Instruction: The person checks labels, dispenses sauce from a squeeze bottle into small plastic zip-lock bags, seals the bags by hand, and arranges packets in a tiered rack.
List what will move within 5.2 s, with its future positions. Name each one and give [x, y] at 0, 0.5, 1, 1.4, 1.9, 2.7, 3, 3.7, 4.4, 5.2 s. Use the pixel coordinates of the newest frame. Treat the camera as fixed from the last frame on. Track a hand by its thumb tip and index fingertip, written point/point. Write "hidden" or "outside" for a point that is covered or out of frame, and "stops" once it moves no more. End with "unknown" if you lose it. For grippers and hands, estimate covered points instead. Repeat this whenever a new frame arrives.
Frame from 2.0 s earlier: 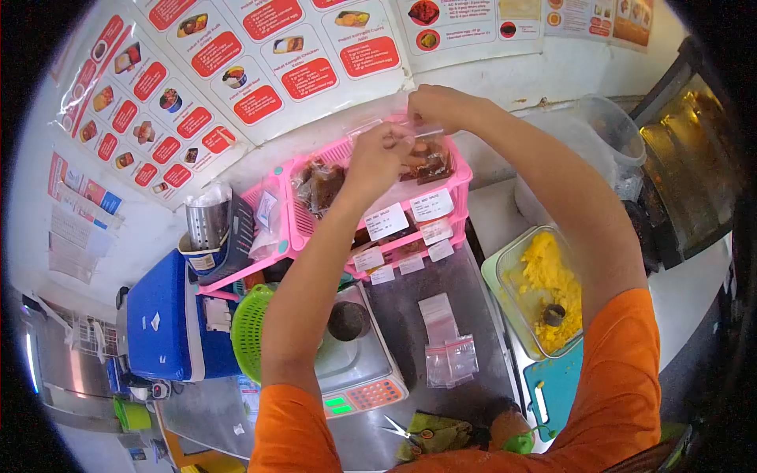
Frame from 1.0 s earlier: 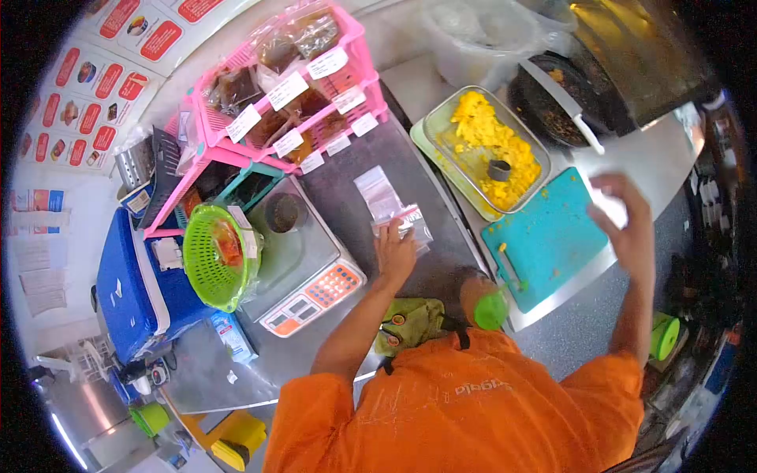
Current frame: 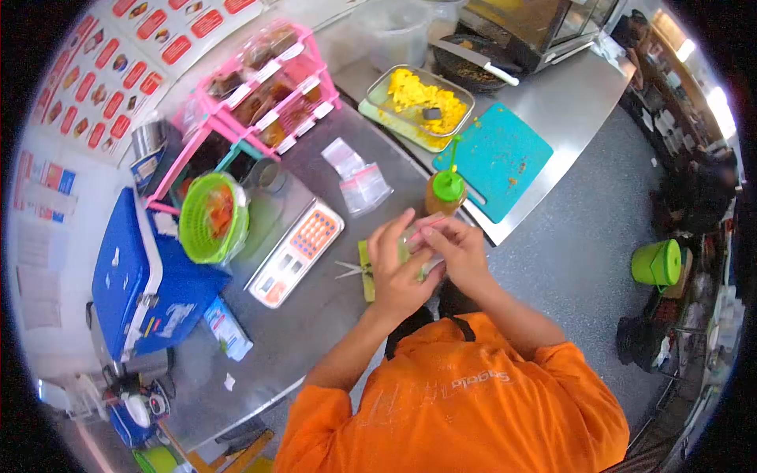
sauce squeeze bottle with green cap: [445, 195] [445, 195] [445, 195] [445, 195] [445, 195] [445, 195] [442, 194] [440, 161] [432, 178] [419, 184]
small zip-lock sauce bag: [414, 246] [478, 304] [535, 368] [547, 347] [500, 304] [433, 279] [399, 262] [377, 248] [377, 283] [392, 258]
left hand: [435, 252]/[434, 242] [473, 330]/[470, 326] [538, 368]/[533, 368] [553, 360]/[547, 359] [497, 318]/[488, 325] [431, 283]/[429, 265] [412, 263]/[397, 249] [385, 258]/[362, 247] [368, 278]/[361, 269] [380, 260]/[378, 262]
right hand: [427, 234]/[420, 220] [489, 315]/[495, 289] [545, 366]/[536, 362] [553, 358]/[554, 354] [518, 308]/[517, 310] [432, 274]/[425, 284] [456, 193]/[420, 196] [450, 164]/[445, 139] [414, 224]/[446, 135] [433, 160]/[415, 161]

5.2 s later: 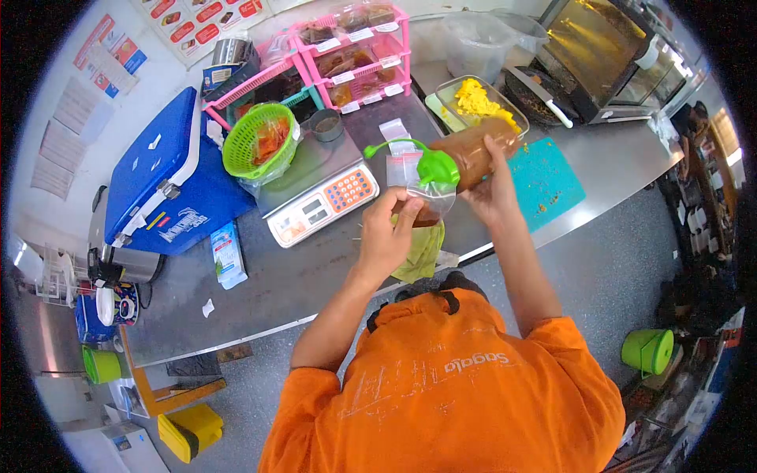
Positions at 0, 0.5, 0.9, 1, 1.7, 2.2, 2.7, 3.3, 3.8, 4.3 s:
sauce squeeze bottle with green cap: [468, 156] [484, 200] stops
small zip-lock sauce bag: [428, 206] [403, 190] [406, 201] [402, 194] [374, 106] [330, 118] [311, 101] [324, 117] stops
left hand: [418, 201]/[415, 205] [382, 178]/[385, 177] [385, 186]/[387, 188] [380, 185]/[380, 181] [349, 90]/[339, 75] [282, 79]/[285, 71] [258, 59]/[267, 59] [317, 106]/[314, 109] [306, 103]/[302, 97] [316, 105]/[316, 101]
right hand: [487, 137]/[469, 140] [491, 208]/[466, 202] [424, 197]/[421, 184] [417, 186]/[413, 181] [367, 74]/[362, 62] [330, 60]/[325, 56] [334, 158]/[328, 99] [400, 265]/[398, 254] [407, 253]/[406, 242] [419, 244]/[419, 238]

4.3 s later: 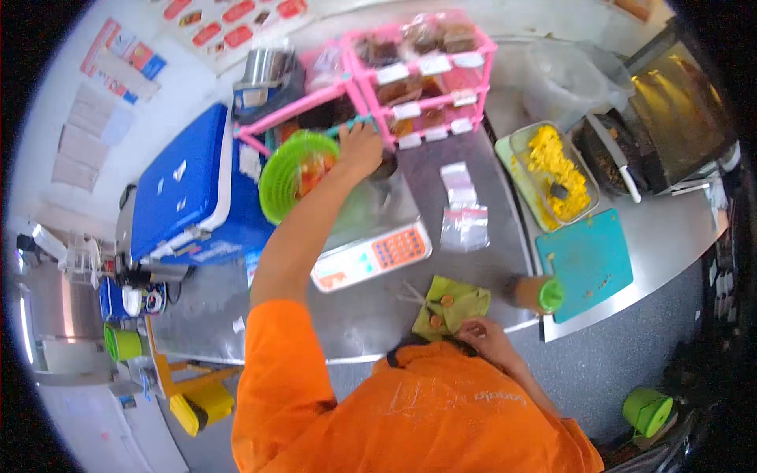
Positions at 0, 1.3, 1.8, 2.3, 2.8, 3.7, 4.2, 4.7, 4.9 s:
small zip-lock sauce bag: [383, 163] [419, 39] [425, 30] stops
small zip-lock sauce bag: hidden hidden hidden [486, 218] [475, 227] [453, 322] [437, 347] [452, 348] [465, 354]
left hand: [372, 149]/[373, 142] [411, 26]/[406, 23] [418, 20]/[410, 10] [488, 217]/[491, 210] [471, 232]/[474, 229] [447, 322]/[450, 318] [440, 349]/[441, 346] [453, 367]/[448, 364] [457, 372]/[449, 369]
right hand: [462, 335]/[464, 325] [473, 319]/[470, 315] [470, 319]/[467, 316] [477, 316]/[473, 313] [482, 336]/[481, 328] [467, 315]/[469, 307] [440, 367]/[443, 349] [459, 372]/[467, 367] [471, 362]/[477, 360]

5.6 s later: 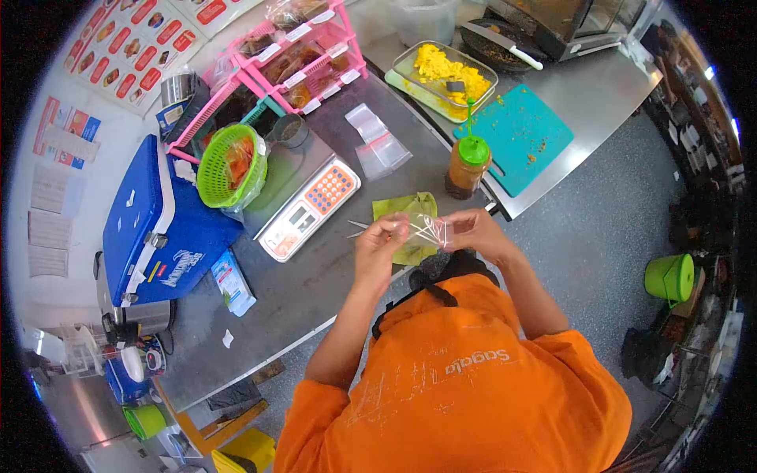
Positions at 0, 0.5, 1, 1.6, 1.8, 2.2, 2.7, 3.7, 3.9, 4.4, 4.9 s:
sauce squeeze bottle with green cap: [466, 167] [466, 167] [447, 161] [435, 111] [413, 111] [399, 104] [410, 149] [465, 162] stops
small zip-lock sauce bag: [426, 232] [418, 226] [372, 213] [371, 219] [369, 224] [368, 213] [374, 200] [374, 204] [374, 209] [369, 206] [282, 119]
left hand: [408, 232]/[403, 218] [418, 236]/[412, 214] [382, 221]/[362, 202] [381, 219]/[365, 207] [367, 216]/[359, 210] [359, 207]/[353, 203] [358, 200]/[362, 201] [352, 208]/[350, 202] [352, 206]/[352, 205] [351, 195]/[349, 195] [272, 114]/[272, 115]
right hand: [442, 241]/[433, 226] [470, 191]/[442, 200] [469, 150]/[446, 145] [424, 128]/[452, 83] [396, 136]/[435, 76] [379, 132]/[424, 68] [426, 121]/[411, 131] [386, 191]/[384, 187] [379, 193]/[376, 190] [369, 194]/[367, 192] [386, 192]/[383, 188]

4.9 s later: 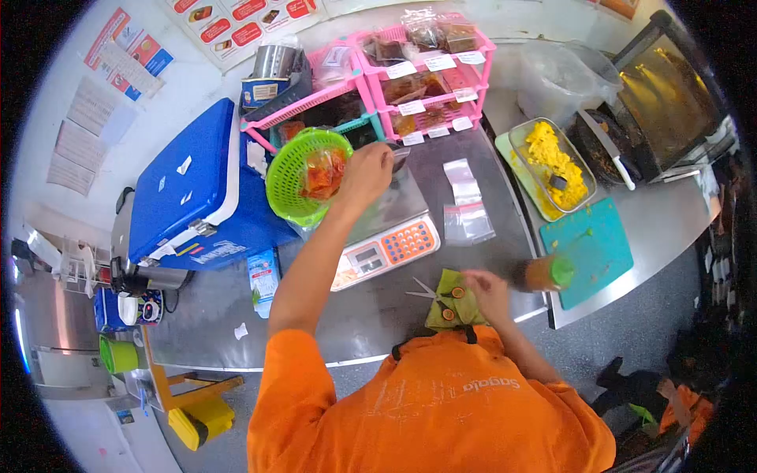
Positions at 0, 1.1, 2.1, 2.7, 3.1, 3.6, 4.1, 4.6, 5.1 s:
small zip-lock sauce bag: [396, 160] [398, 105] [427, 30] stops
small zip-lock sauce bag: hidden hidden [470, 218] [470, 222] [470, 241] [456, 314] [458, 330] [476, 325] [496, 343]
left hand: [391, 154]/[389, 154] [387, 101]/[387, 93] [412, 33]/[405, 27] [410, 272]/[407, 269] [431, 257]/[428, 251] [466, 323]/[463, 320] [461, 343]/[456, 338] [486, 337]/[474, 344] [476, 343]/[468, 325]
right hand: [469, 278]/[467, 272] [469, 287]/[465, 284] [465, 225]/[467, 213] [483, 216]/[481, 213] [476, 233]/[473, 227] [464, 336]/[469, 318] [461, 346]/[463, 339] [492, 336]/[491, 326] [504, 351]/[499, 330]

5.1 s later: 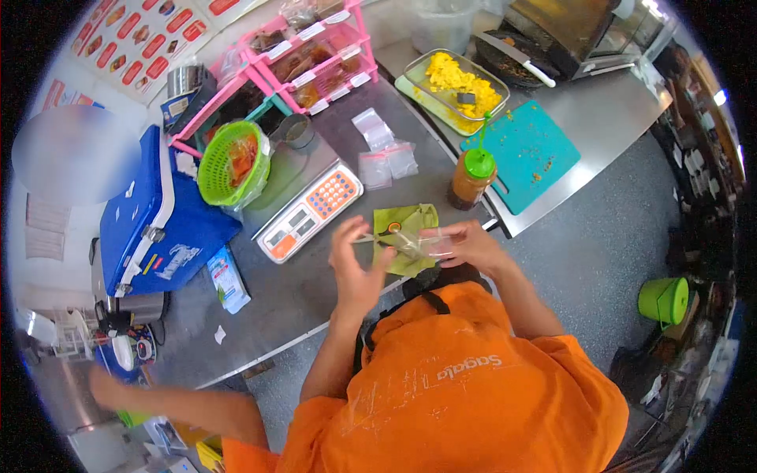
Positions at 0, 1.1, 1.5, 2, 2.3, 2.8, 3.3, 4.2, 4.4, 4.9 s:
sauce squeeze bottle with green cap: [472, 179] [446, 132] [422, 112] [408, 116] [426, 166] [469, 174] stops
small zip-lock sauce bag: [416, 245] [355, 226] [356, 236] [363, 230] [367, 195] [380, 221] [383, 225] [315, 53] [280, 44] [287, 106]
left hand: [388, 245]/[368, 226] [375, 223]/[350, 214] [361, 223]/[351, 216] [351, 217]/[347, 213] [355, 201]/[359, 200] [359, 229]/[358, 227] [368, 226]/[363, 220] [302, 50]/[302, 53] [272, 45]/[271, 44] [274, 99]/[269, 95]
right hand: [434, 254]/[425, 237] [444, 141]/[455, 114] [390, 159]/[432, 80] [390, 133]/[425, 83] [442, 146]/[420, 146] [423, 206]/[417, 196] [398, 210]/[396, 208] [463, 84]/[454, 80] [451, 125]/[439, 121] [435, 155]/[420, 150]

